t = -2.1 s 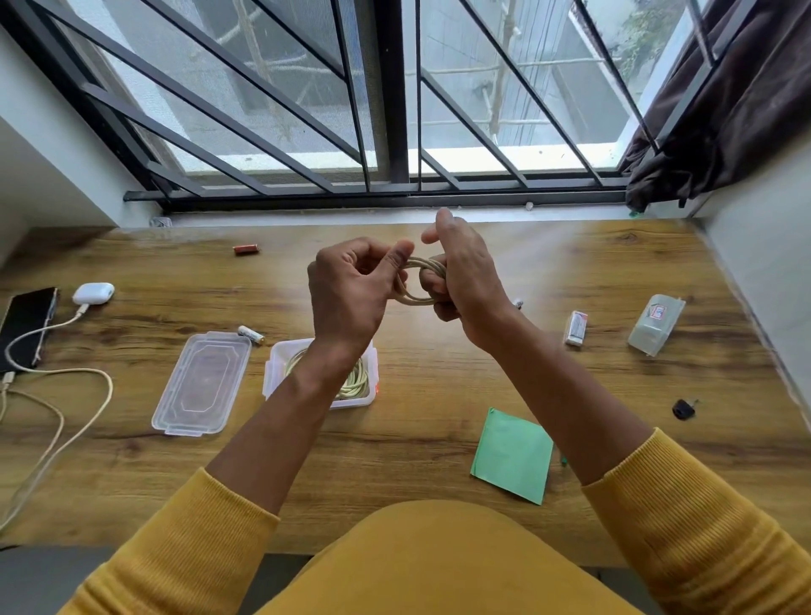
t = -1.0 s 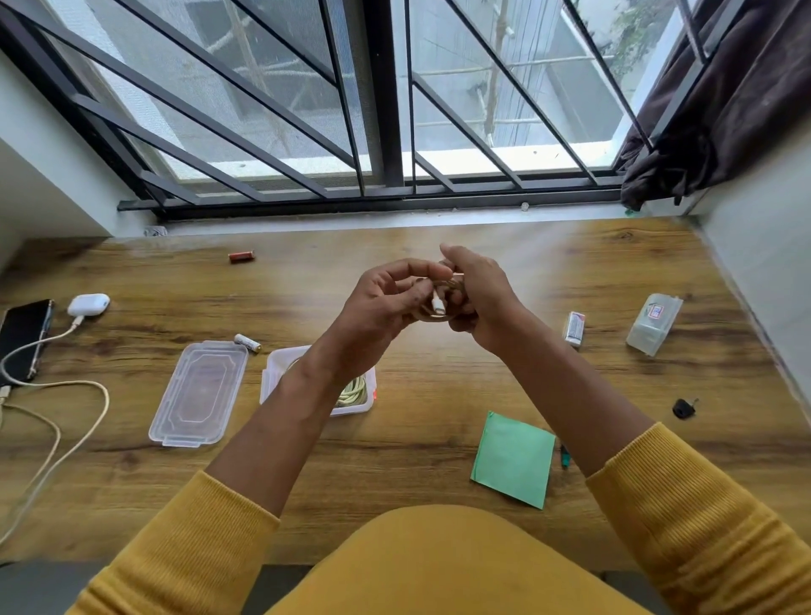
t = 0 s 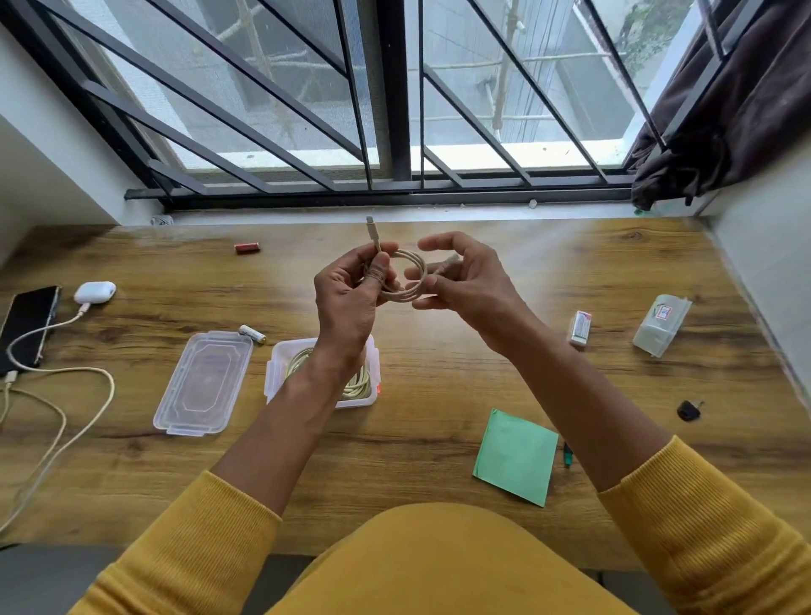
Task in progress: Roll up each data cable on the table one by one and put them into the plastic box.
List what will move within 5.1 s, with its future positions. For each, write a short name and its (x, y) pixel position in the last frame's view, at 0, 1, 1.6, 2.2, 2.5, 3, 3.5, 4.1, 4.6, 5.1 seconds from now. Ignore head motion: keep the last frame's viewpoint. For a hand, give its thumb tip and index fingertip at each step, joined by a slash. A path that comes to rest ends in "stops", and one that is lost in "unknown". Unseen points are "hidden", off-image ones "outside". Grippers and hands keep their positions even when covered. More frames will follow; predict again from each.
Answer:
beige coiled data cable: (402, 275) (386, 255) (407, 259) (427, 265) (405, 251) (406, 248) (405, 248) (407, 261) (408, 259) (401, 287)
left hand: (382, 259)/(392, 249) (364, 234)/(368, 222) (390, 238)/(393, 223) (406, 261)/(420, 240) (389, 240)/(390, 222) (382, 240)/(393, 229) (390, 227)/(392, 217) (403, 229)/(403, 217) (401, 250)/(400, 212) (381, 275)/(388, 271)
right hand: (427, 280)/(424, 251) (416, 250)/(420, 244) (408, 267)/(439, 244) (419, 266)/(424, 264) (436, 255)/(420, 240) (439, 252)/(438, 230) (437, 241)/(439, 219) (421, 249)/(421, 238) (430, 248)/(443, 247) (427, 263)/(427, 257)

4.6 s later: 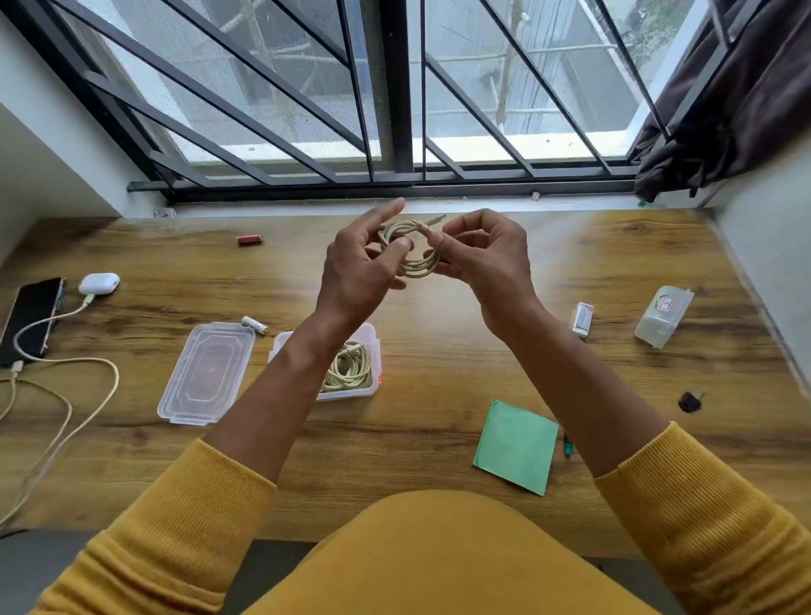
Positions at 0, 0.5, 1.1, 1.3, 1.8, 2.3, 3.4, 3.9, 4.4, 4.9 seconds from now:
beige coiled data cable: (409, 249) (402, 277) (395, 277) (390, 284) (393, 280) (393, 280) (400, 263) (396, 272) (390, 268) (369, 299)
left hand: (402, 239)/(401, 202) (382, 265)/(389, 261) (382, 260)/(390, 271) (385, 268)/(391, 277) (379, 260)/(392, 273) (383, 256)/(391, 268) (395, 250)/(396, 249) (384, 252)/(391, 255) (368, 249)/(383, 257) (345, 292)/(354, 297)
right hand: (431, 237)/(444, 237) (428, 253)/(428, 246) (410, 261)/(407, 252) (407, 269)/(402, 265) (413, 267)/(413, 263) (410, 270)/(413, 266) (417, 259)/(434, 240) (420, 272)/(417, 261) (423, 267)/(421, 256) (391, 290)/(396, 277)

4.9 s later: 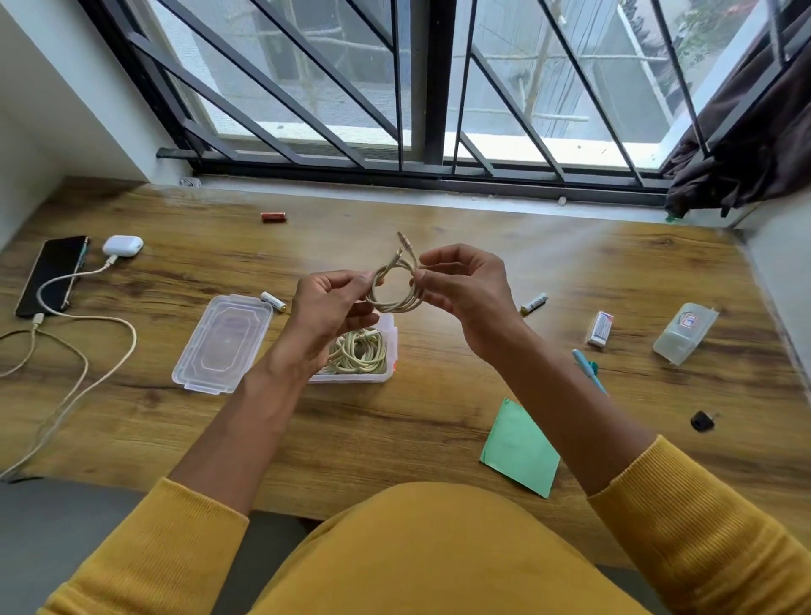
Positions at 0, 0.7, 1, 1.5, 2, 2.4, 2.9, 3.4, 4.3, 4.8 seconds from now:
beige coiled data cable: (395, 285) (336, 341) (330, 342) (323, 347) stops
clear plastic lid: (223, 344) (223, 344) (223, 344) (223, 344) (223, 344) (223, 344) (225, 335) (219, 318) (319, 271) (341, 328)
left hand: (371, 276)/(379, 282) (321, 324)/(316, 322) (313, 330)/(313, 330) (308, 334)/(301, 323) (305, 327)/(306, 321) (279, 320)/(279, 315) (265, 336)/(258, 335) (236, 323)/(243, 326) (250, 283)/(253, 279) (287, 324)/(277, 326)
right hand: (418, 278)/(423, 266) (356, 330)/(353, 315) (356, 327)/(346, 318) (335, 323)/(328, 319) (331, 321)/(330, 313) (344, 313)/(338, 304) (328, 305)/(317, 303) (327, 301)/(314, 299) (350, 277)/(359, 267) (377, 313)/(394, 304)

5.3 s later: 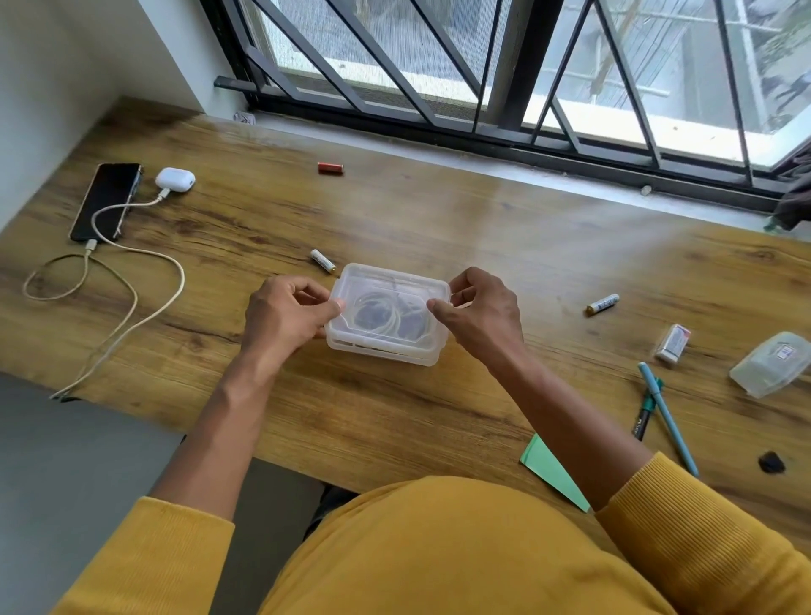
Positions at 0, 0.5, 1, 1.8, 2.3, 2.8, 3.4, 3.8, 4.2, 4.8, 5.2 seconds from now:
left hand: (341, 303)/(331, 301) (342, 310)/(333, 282) (340, 302)/(328, 294) (344, 305)/(337, 303) (349, 305)/(336, 308) (349, 305)/(349, 291) (347, 303)/(352, 311) (348, 300)/(332, 307) (346, 299)/(327, 317) (343, 295)/(333, 299) (345, 294)/(348, 307)
right hand: (431, 299)/(449, 294) (426, 303)/(444, 298) (422, 303)/(441, 288) (426, 306)/(445, 298) (428, 311)/(444, 306) (427, 309)/(443, 306) (428, 312)/(457, 323) (432, 308)/(459, 322) (431, 305)/(452, 316) (446, 307)/(458, 314) (453, 322)/(457, 317)

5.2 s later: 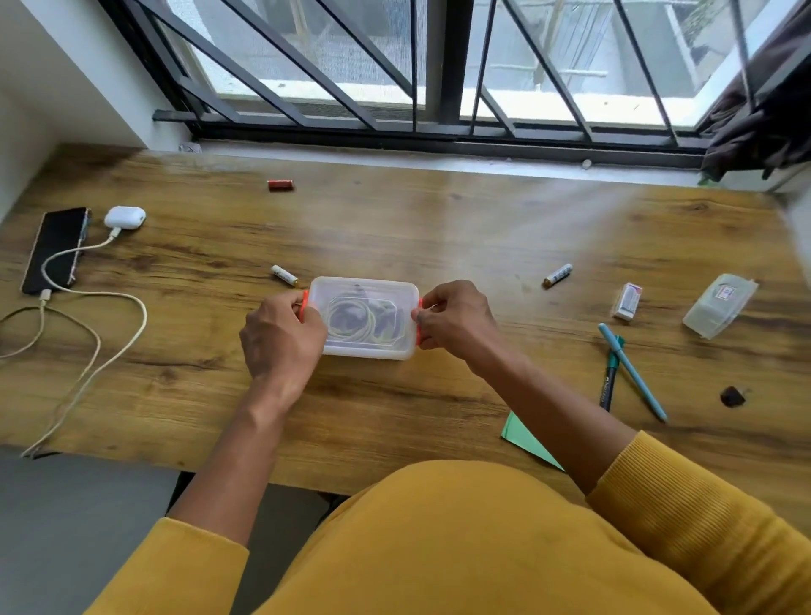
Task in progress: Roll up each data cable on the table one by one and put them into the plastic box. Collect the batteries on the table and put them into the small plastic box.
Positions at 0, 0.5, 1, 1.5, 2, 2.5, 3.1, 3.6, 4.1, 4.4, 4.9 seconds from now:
beige coiled data cable: (350, 318) (467, 254) (662, 220) (796, 198) (786, 223) (778, 226) stops
clear plastic lid: (362, 316) (482, 252) (681, 218) outside (800, 235) (792, 232) stops
clear plastic box with orange latches: (362, 323) (481, 261) (675, 230) (802, 212) (786, 242) stops
small clear plastic box: (720, 306) (720, 306) (720, 306) (720, 306) (720, 306) (724, 310) (707, 278) (542, 247) (477, 274) stops
left hand: (306, 302)/(312, 314) (434, 237)/(431, 258) (651, 209)/(642, 187) outside/(784, 180) (810, 212)/(773, 206) (788, 280)/(739, 277) (697, 250)/(685, 247) (508, 237)/(507, 239) (447, 277)/(445, 275) (444, 253)/(443, 256) (481, 247)/(495, 247)
right hand: (416, 313)/(420, 308) (535, 253)/(535, 261) (739, 251)/(776, 226) outside outside (746, 299)/(759, 307) (691, 287)/(719, 286) (540, 276)/(553, 236) (485, 298)/(483, 256) (559, 279)/(543, 259) (562, 280)/(550, 272)

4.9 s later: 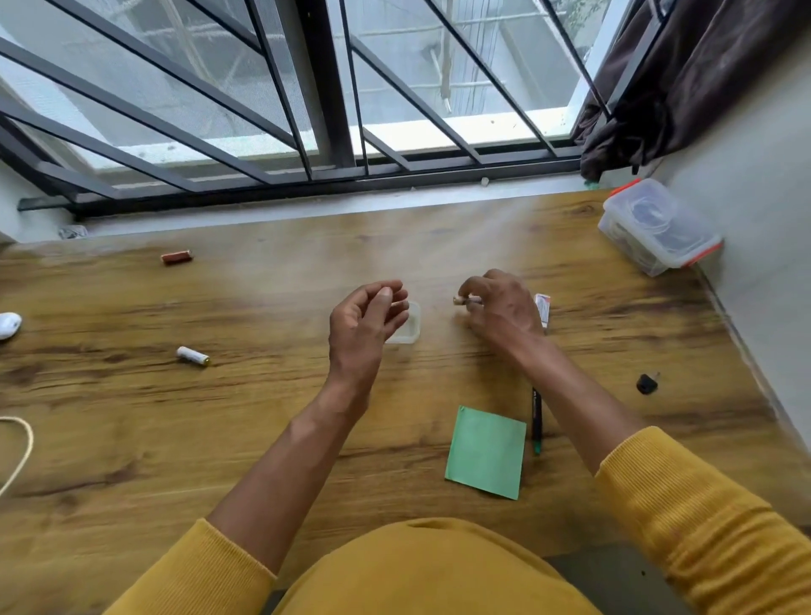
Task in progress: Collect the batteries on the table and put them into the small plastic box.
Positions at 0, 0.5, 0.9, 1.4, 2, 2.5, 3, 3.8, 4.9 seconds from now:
white AA battery: (469, 299) (401, 335) (389, 352) (368, 390) (360, 427) (367, 428) (370, 425) (285, 402) (124, 354)
white AA battery: hidden hidden (419, 531) (419, 531) (411, 519) (379, 438) (371, 418) (287, 393) (117, 343)
white AA battery: hidden hidden (455, 537) (455, 537) (452, 554) (447, 590) hidden hidden hidden
left hand: (381, 295)/(398, 291) (381, 312)/(413, 304) (380, 334)/(402, 325) (360, 368)/(383, 360) (344, 400)/(372, 394) (343, 401)/(380, 398) (352, 399)/(387, 394) (273, 373)/(293, 364) (88, 322)/(126, 314)
right hand: (475, 304)/(462, 298) (402, 343)/(405, 330) (422, 408)/(421, 400) (407, 513)/(403, 491) (395, 511)/(396, 503) (364, 440)/(367, 424) (372, 417)/(367, 406) (302, 360)/(292, 346) (160, 268)/(162, 251)

